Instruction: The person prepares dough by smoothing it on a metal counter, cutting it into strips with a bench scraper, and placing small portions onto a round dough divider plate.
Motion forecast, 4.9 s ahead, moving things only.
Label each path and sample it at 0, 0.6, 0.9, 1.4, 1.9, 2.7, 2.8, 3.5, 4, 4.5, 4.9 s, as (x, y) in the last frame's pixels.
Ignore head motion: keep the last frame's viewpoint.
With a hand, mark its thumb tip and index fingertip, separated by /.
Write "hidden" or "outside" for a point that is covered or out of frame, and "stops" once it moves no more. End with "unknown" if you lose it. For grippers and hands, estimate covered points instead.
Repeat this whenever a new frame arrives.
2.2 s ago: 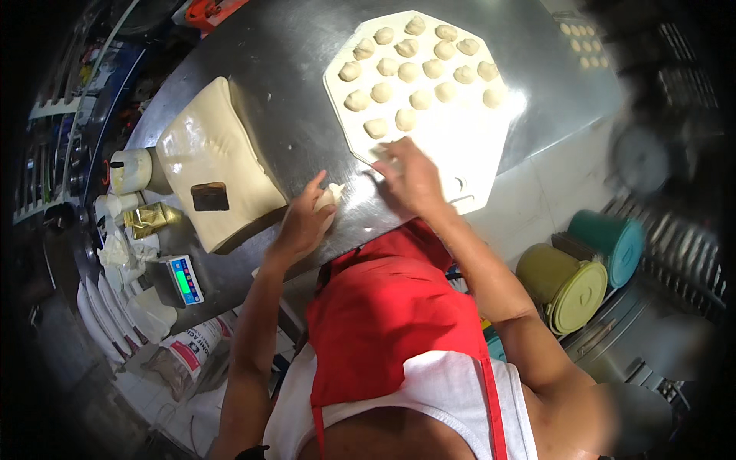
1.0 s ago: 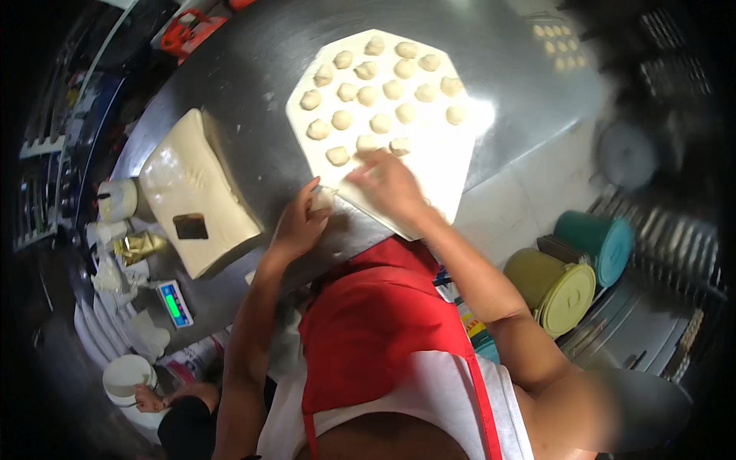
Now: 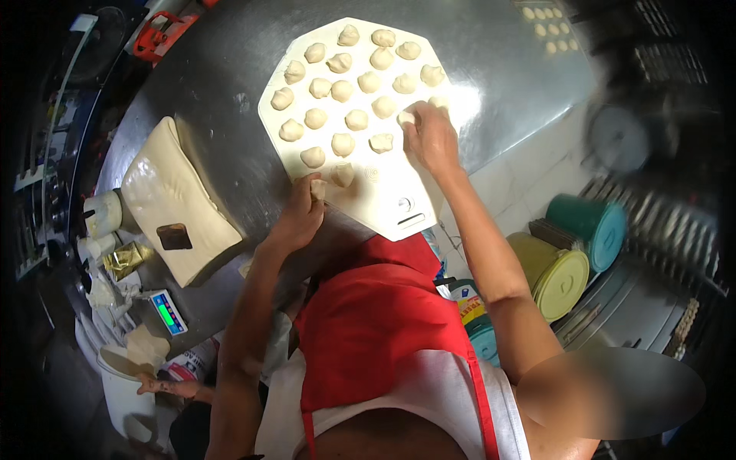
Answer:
octagonal dough divider plate: (354, 121) (354, 121) (354, 121) (354, 121) (354, 121) (354, 121) (354, 121) (354, 121) (354, 121) (384, 113) (377, 111)
strip of dough: (317, 190) (314, 206) (248, 265) (304, 219) (258, 258) (299, 206) (306, 209) (271, 248) (274, 239) (285, 232) (282, 232)
small dough ball: hidden (326, 203) (284, 264) (378, 174) stops
small dough ball: hidden hidden hidden hidden (325, 196) (409, 161) stops
small dough ball: hidden hidden hidden hidden hidden hidden (319, 194) (433, 129) (431, 132) (454, 123) (454, 123)
left hand: (321, 201)/(315, 177) (327, 220)/(325, 210) (319, 184)/(312, 180) (309, 220)/(304, 195) (331, 194)/(324, 191) (306, 218)/(309, 216) (305, 220)/(306, 216) (314, 192)/(311, 194) (258, 209)/(266, 210) (266, 208)/(268, 211) (261, 210)/(262, 210)
right hand: (410, 124)/(414, 112) (302, 210)/(321, 198) (273, 271)/(278, 250) (308, 225)/(305, 203) (310, 195)/(326, 195) (299, 197)/(297, 185) (294, 213)/(311, 202) (437, 141)/(437, 125) (432, 152)/(441, 154) (452, 201)/(461, 203) (454, 201)/(461, 202)

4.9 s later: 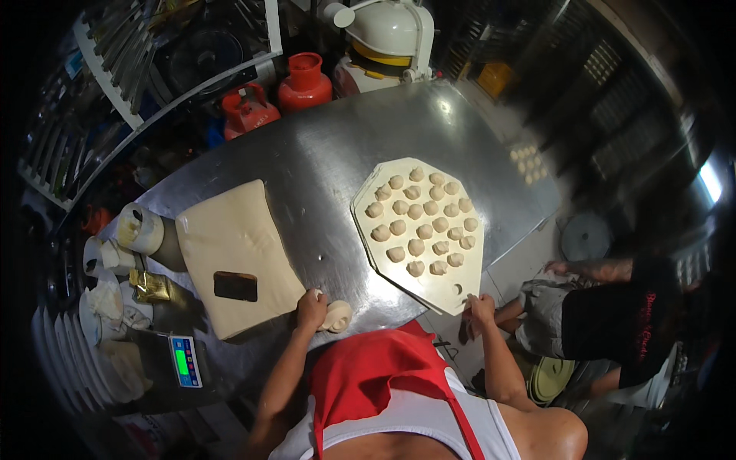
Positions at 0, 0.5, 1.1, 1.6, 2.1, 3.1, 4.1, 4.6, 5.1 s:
octagonal dough divider plate: (421, 230) (402, 168) (425, 125) (429, 120) stops
octagonal dough divider plate: hidden (401, 261) (401, 261) (401, 261) (401, 261) (402, 242) (404, 248) stops
strip of dough: (335, 315) (333, 324) (321, 348) (320, 344) (321, 340) (326, 330) (356, 287) (330, 321) (339, 290)
small dough ball: hidden hidden hidden hidden hidden hidden hidden (339, 299) (359, 221)
left hand: (321, 293)/(318, 295) (325, 294)/(323, 302) (308, 325)/(307, 326) (304, 316)/(300, 322) (311, 316)/(307, 315) (310, 307)/(310, 303) (360, 299)/(361, 295) (354, 280)/(348, 275) (344, 279)/(335, 265)
right hand: (469, 300)/(474, 300) (460, 221)/(455, 221) (482, 132)/(488, 133) (448, 152)/(472, 133) (449, 156)/(469, 143) (440, 192)/(449, 178) (356, 278)/(361, 271) (329, 295)/(332, 286) (344, 273)/(343, 266)

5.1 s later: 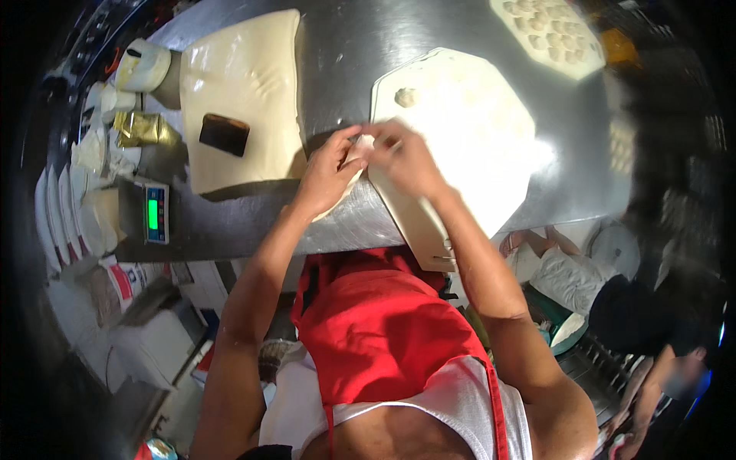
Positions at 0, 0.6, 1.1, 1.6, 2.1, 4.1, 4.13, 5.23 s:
strip of dough: (351, 167) (333, 189) (356, 159) (400, 135) (373, 161) hidden hidden (372, 172)
small dough ball: hidden (352, 170) (389, 125) (415, 95) stops
small dough ball: hidden hidden hidden (417, 122) (462, 69) stops
small dough ball: hidden hidden hidden hidden hidden (381, 169) (370, 177) (476, 99)
left hand: (363, 155)/(360, 133) (378, 152)/(386, 142) (366, 154)/(363, 128) (402, 150)/(397, 144) (382, 140)/(381, 114) (396, 161)/(395, 157) (396, 156)/(393, 153) (372, 180)/(378, 178)
right hand: (365, 148)/(368, 138) (328, 168)/(337, 162) (392, 109)/(398, 103) (404, 115)/(411, 128) (464, 76)/(470, 63) (359, 167)/(365, 166) (369, 157)/(375, 158) (380, 161)/(385, 152)

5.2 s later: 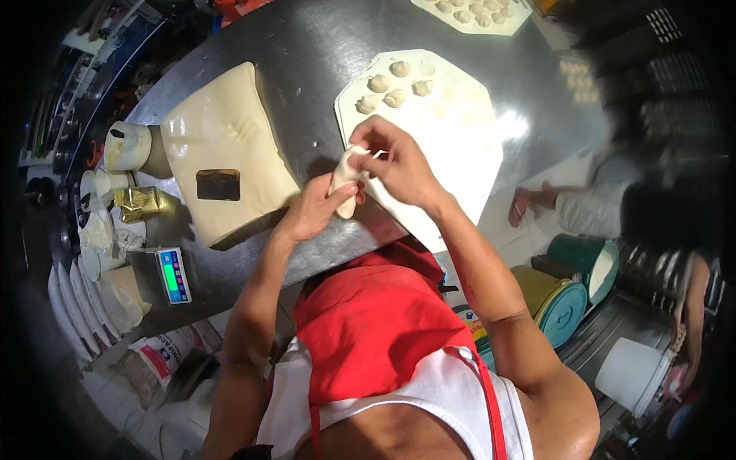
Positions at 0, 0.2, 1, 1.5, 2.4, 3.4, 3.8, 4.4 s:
dark bench scraper: (219, 184) (219, 184) (219, 184) (219, 184) (219, 184) (219, 184) (222, 197) (201, 240)
strip of dough: (347, 178) (353, 177) (364, 177) (374, 138) hidden (258, 256) (218, 241) hidden
small dough ball: hidden (365, 167) (424, 68) stops
small dough ball: hidden hidden hidden hidden (342, 156) (454, 77) stops
left hand: (351, 185)/(356, 183) (360, 184)/(355, 182) (368, 176)/(354, 162) (372, 153)/(363, 133) (350, 160)/(349, 157) (261, 242)/(261, 247) (217, 232)/(213, 238) (228, 225)/(223, 229)
right hand: (349, 165)/(351, 156) (341, 171)/(363, 167) (421, 78)/(423, 72) (375, 136)/(372, 128) (321, 163)/(334, 157) (260, 170)/(263, 161) (232, 195)/(225, 175) (205, 227)/(184, 240)

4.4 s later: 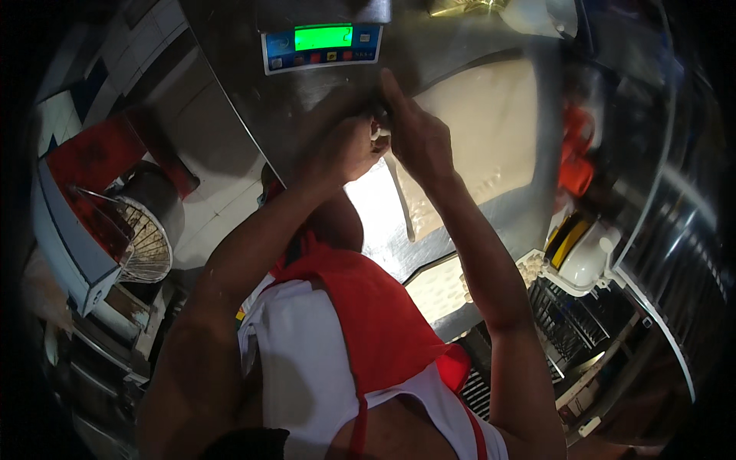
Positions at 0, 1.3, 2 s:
dark bench scraper: (384, 117) (467, 181) (467, 181)
left hand: (386, 140)/(376, 123) (315, 155)/(324, 118) (371, 172)/(379, 155)
right hand: (398, 120)/(386, 78) (417, 205)/(429, 204) (388, 197)/(417, 203)

